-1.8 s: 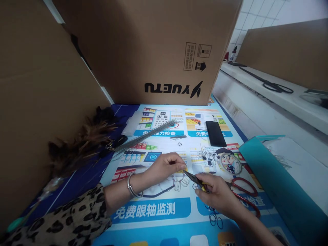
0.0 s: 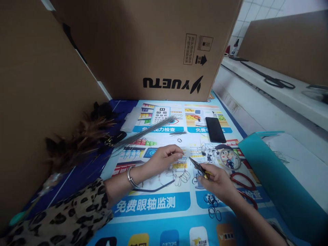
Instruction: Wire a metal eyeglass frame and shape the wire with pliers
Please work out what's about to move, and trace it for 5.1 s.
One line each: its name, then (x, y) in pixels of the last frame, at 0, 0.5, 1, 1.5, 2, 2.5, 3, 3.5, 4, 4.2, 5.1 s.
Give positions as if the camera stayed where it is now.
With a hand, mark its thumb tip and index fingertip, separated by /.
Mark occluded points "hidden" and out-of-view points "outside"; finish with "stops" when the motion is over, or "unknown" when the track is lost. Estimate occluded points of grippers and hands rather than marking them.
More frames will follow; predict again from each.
yellow-and-black needle-nose pliers: (200, 168) (200, 169) (199, 169) (200, 169) (201, 167) (205, 164) (206, 165) (206, 166) (205, 166) stops
thin looped metal wire frame: (181, 172) (181, 172) (181, 173) (181, 173) (181, 172) (182, 165) (182, 159) stops
left hand: (182, 155)/(183, 156) (180, 162)/(183, 160) (179, 164)/(183, 163) (178, 164)/(183, 163) (182, 164)/(182, 162) (182, 158)/(181, 156) (180, 153)/(178, 152) (182, 156)/(180, 153) (182, 159)/(181, 157) (181, 155)/(179, 153) (181, 156)/(179, 154)
right hand: (199, 177)/(194, 168) (200, 176)/(196, 167) (200, 177)/(196, 172) (200, 176)/(198, 175) (201, 175)/(197, 167) (203, 173)/(198, 163) stops

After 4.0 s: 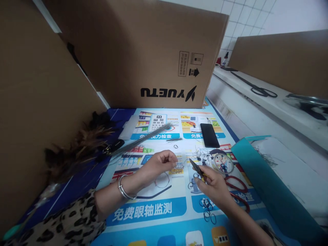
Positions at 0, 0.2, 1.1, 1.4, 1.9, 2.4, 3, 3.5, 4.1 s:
yellow-and-black needle-nose pliers: (199, 171) (198, 171) (197, 171) (197, 172) (196, 172) (195, 174) (195, 174) (194, 175) (195, 172)
thin looped metal wire frame: (178, 165) (177, 164) (177, 164) (177, 165) (178, 169) (178, 172) (180, 175) stops
left hand: (177, 165)/(176, 163) (176, 161)/(174, 159) (176, 162)/(175, 160) (176, 163)/(175, 160) (178, 166)/(177, 163) (178, 168)/(177, 165) (178, 170)/(182, 167) (179, 171)/(182, 169) (178, 168)/(181, 167)
right hand: (197, 179)/(193, 168) (197, 178)/(193, 168) (197, 178)/(193, 168) (196, 178)/(192, 168) (196, 179)/(192, 169) (195, 181)/(190, 172) (193, 181)/(189, 174) (190, 184)/(186, 174) (194, 180)/(191, 171)

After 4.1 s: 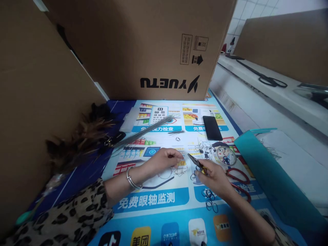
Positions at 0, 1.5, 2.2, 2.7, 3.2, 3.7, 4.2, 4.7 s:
yellow-and-black needle-nose pliers: (198, 164) (189, 170) (191, 160) (190, 161) (190, 159) (190, 158) (192, 157) (194, 159)
thin looped metal wire frame: (181, 167) (175, 154) (177, 156) (176, 156) (177, 154) (176, 154) (178, 154) (178, 156)
left hand: (181, 160)/(184, 159) (174, 146)/(176, 144) (177, 151)/(182, 149) (178, 150)/(179, 152) (176, 150)/(178, 153) (173, 149)/(176, 151) (178, 150)/(180, 151) (177, 149)/(180, 148)
right hand: (198, 171)/(194, 163) (196, 171)/(191, 168) (192, 165)/(185, 161) (190, 168)/(185, 164) (191, 163)/(189, 153) (190, 163)/(189, 154) (192, 162)/(189, 157) (193, 165)/(188, 162)

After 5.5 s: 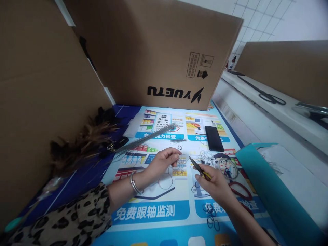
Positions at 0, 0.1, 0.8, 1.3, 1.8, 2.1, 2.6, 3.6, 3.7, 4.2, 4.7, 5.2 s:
yellow-and-black needle-nose pliers: (199, 169) (199, 169) (199, 169) (199, 169) (197, 171) (197, 171) (198, 171) (195, 172) stops
thin looped metal wire frame: (181, 164) (181, 164) (181, 165) (181, 166) (182, 167) (182, 168) (182, 171) (181, 171) stops
left hand: (178, 155)/(181, 155) (179, 154)/(181, 155) (179, 156)/(181, 156) (180, 157)/(182, 157) (180, 159)/(182, 158) (181, 160)/(183, 160) (183, 165)/(188, 164) (183, 165)/(186, 168) (183, 165)/(186, 168) (184, 165)/(186, 168) (184, 166)/(185, 170) (182, 167)/(183, 170)
right hand: (197, 175)/(194, 173) (197, 175)/(194, 171) (198, 175)/(193, 169) (197, 175)/(193, 171) (195, 176)/(191, 174) (195, 176)/(190, 171) (195, 177)/(190, 169) (193, 178)/(188, 173) (193, 177)/(188, 172) (193, 178)/(188, 174) stops

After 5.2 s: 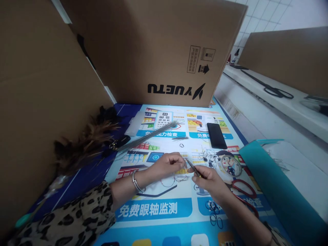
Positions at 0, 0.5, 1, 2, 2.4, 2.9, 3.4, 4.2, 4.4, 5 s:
left hand: (184, 165)/(185, 168) (184, 165)/(186, 167) (185, 161)/(187, 163) (182, 156)/(180, 158) (183, 158)/(181, 160) (183, 160)/(181, 161) (184, 160)/(181, 163) (183, 162)/(182, 165) (183, 161)/(181, 164) (181, 158)/(179, 160)
right hand: (193, 177)/(188, 172) (195, 174)/(191, 168) (195, 177)/(190, 172) (198, 177)/(194, 167) (199, 176)/(194, 167) (199, 176)/(195, 167) (200, 176)/(195, 167) (201, 177)/(195, 167) (202, 177)/(195, 167) (202, 174)/(198, 163)

